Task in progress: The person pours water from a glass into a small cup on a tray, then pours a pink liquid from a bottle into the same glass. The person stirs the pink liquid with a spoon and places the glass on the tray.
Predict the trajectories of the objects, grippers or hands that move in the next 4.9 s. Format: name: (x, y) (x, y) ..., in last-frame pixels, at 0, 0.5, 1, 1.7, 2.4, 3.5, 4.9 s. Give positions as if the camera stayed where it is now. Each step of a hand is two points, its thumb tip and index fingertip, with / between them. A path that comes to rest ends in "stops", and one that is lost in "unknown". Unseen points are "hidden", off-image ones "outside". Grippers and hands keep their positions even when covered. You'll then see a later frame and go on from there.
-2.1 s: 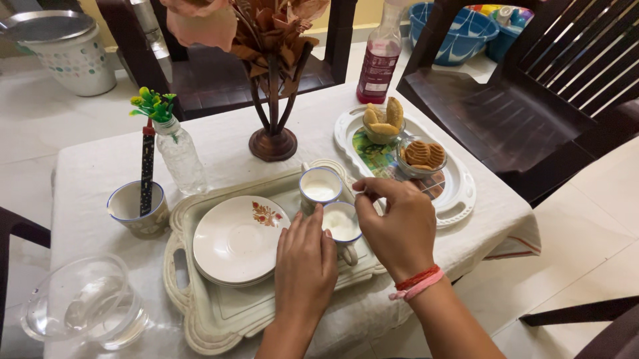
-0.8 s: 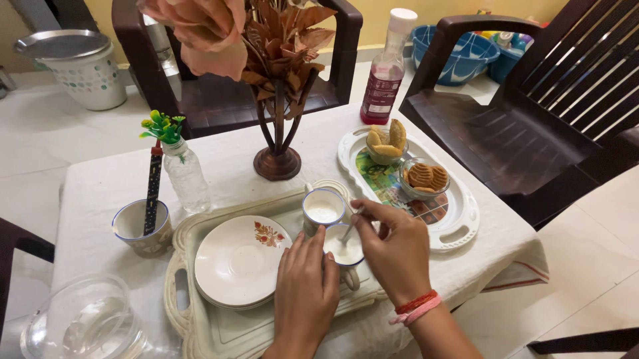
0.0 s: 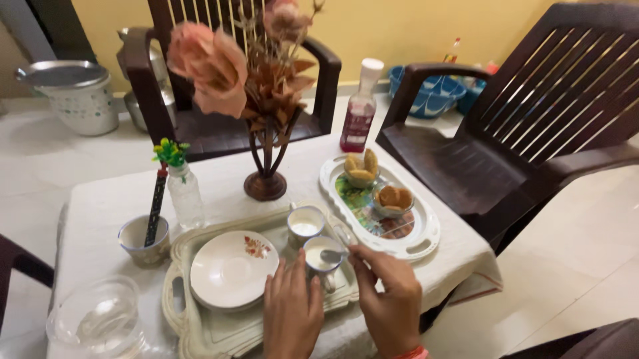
metal spoon: (346, 255) (363, 255) (361, 252) (357, 258) (352, 262) (356, 263) (317, 234)
left hand: (316, 281)/(299, 252) (304, 289)/(286, 257) (305, 292)/(291, 260) (312, 294)/(298, 262) (313, 292)/(299, 261) (309, 289)/(297, 259) (201, 258)/(176, 221)
right hand: (353, 260)/(354, 244) (373, 269)/(377, 256) (371, 264)/(376, 251) (365, 268)/(367, 256) (362, 270)/(364, 259) (367, 267)/(372, 256) (360, 239)/(357, 235)

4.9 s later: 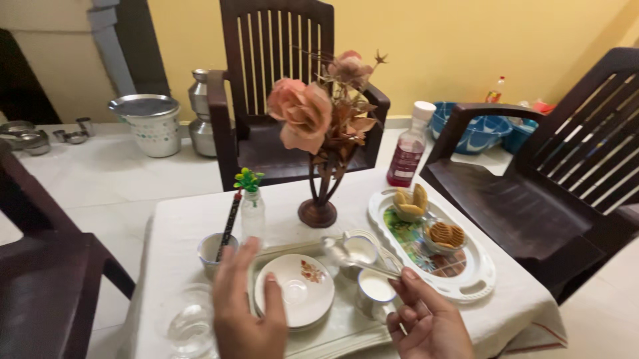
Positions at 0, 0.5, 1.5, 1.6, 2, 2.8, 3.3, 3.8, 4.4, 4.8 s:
metal spoon: (367, 266) (258, 265) (266, 247) (271, 247) (272, 252) (279, 257) stops
clear plastic glass: (190, 321) (190, 321) (181, 282) (176, 277) (179, 284) (178, 272) (176, 268) (185, 260) stops
left hand: (268, 278)/(252, 242) (224, 340)/(144, 275) (207, 280)/(135, 231) (205, 275)/(135, 224) (202, 279)/(145, 220) (192, 283)/(150, 217) (184, 283)/(151, 213) (190, 278)/(162, 205) (195, 278)/(168, 201) (194, 278)/(169, 201)
right hand: (410, 276)/(407, 272) (304, 261)/(305, 258) (301, 245)/(301, 242) (305, 244)/(304, 242) (308, 248)/(308, 245) (309, 256)/(310, 251) stops

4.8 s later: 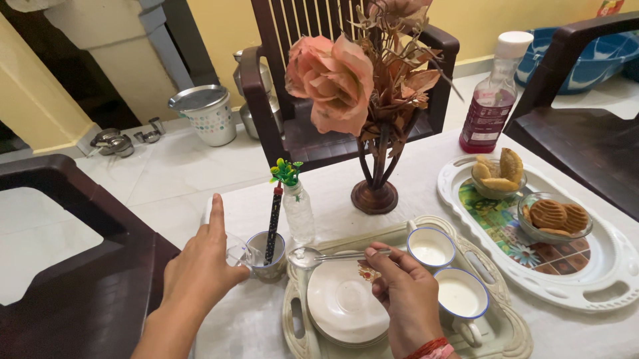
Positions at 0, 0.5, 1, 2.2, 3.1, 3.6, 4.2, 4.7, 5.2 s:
metal spoon: (334, 256) (334, 256) (334, 254) (353, 244) (391, 274) (402, 277) (384, 279) (385, 292) (386, 289)
clear plastic glass: (237, 254) (235, 254) (219, 272) (249, 302) stops
left hand: (244, 277)/(210, 194) (242, 279)/(211, 195) (243, 263)/(169, 226) (313, 305)/(303, 293) (411, 301)/(407, 308) (423, 307)/(414, 311) (404, 305)/(394, 309) (397, 317)/(397, 326) (397, 314)/(397, 324)
right hand: (372, 254)/(371, 247) (372, 254)/(371, 248) (372, 253)/(371, 247) (395, 268)/(401, 262) (520, 340)/(489, 280) (488, 349)/(447, 291) (494, 343)/(462, 293) (495, 341)/(460, 294) (505, 349)/(464, 304)

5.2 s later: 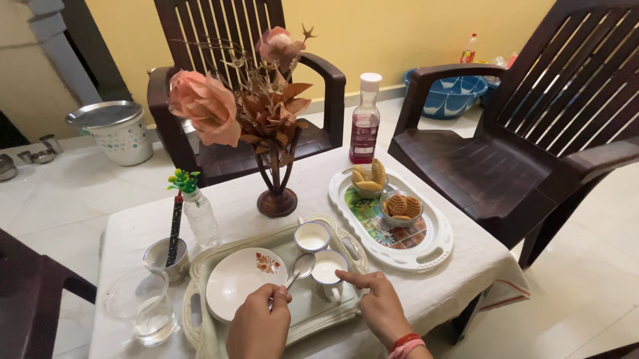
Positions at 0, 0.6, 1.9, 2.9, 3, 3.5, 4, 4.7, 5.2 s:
metal spoon: (292, 280) (259, 278) (148, 271) (134, 272) stops
left hand: (281, 289)/(284, 299) (258, 292)/(271, 292) (136, 327)/(128, 325) (266, 266)/(263, 263) (267, 258)/(264, 254) (287, 234)/(282, 219) (339, 132)/(336, 128) (357, 117)/(356, 112) (355, 118)/(352, 111)
right hand: (369, 303)/(340, 275) (351, 283)/(336, 263) (163, 251)/(158, 227) (401, 148)/(424, 135) (396, 148)/(421, 128) (388, 169)/(410, 111) (393, 105)/(414, 62) (365, 93)/(382, 77) (356, 111)/(359, 90)

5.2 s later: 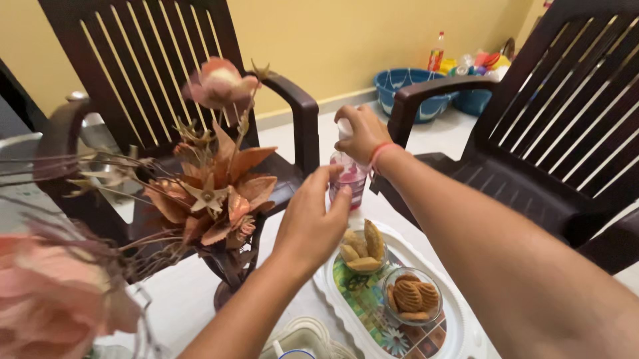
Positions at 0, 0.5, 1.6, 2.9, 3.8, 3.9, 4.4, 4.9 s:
bottle of pink syrup: (348, 175) (498, 212) hidden hidden outside outside outside outside
white bottle cap: (345, 127) hidden hidden hidden outside outside outside outside
left hand: (347, 186)/(339, 169) (384, 249)/(341, 166) unknown
right hand: (337, 147)/(339, 120) (442, 114)/(481, 11) unknown

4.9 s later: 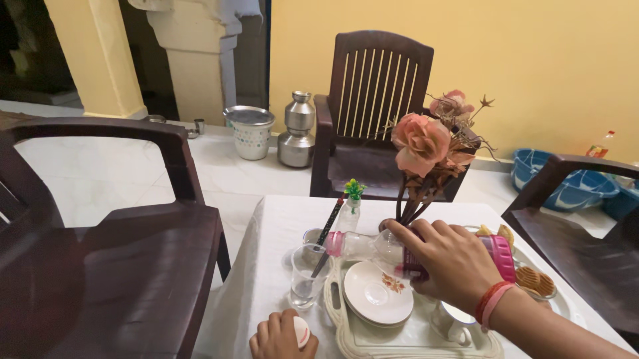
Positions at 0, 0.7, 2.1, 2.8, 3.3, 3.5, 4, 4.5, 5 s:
bottle of pink syrup: (411, 255) (409, 253) (412, 248) (410, 245) (408, 244) (406, 244) (401, 238) (396, 263) (380, 287)
white bottle cap: (299, 332) (299, 325) (291, 309) (293, 310) (293, 310) (293, 308) (293, 308) (294, 306) (275, 275)
left hand: (309, 338)/(294, 311) (308, 330)/(291, 315) (297, 302)/(291, 323) (284, 289)/(291, 313) (286, 285)/(293, 310) (284, 284)/(293, 310) (286, 284)/(294, 310) (285, 280)/(290, 303) (262, 256)/(279, 273)
right hand: (419, 283)/(387, 215) (414, 280)/(385, 219) (420, 275)/(381, 218) (418, 275)/(376, 219) (416, 266)/(375, 217) (417, 264)/(374, 216) (411, 264)/(368, 208) (385, 293)/(390, 223) (355, 295)/(379, 244)

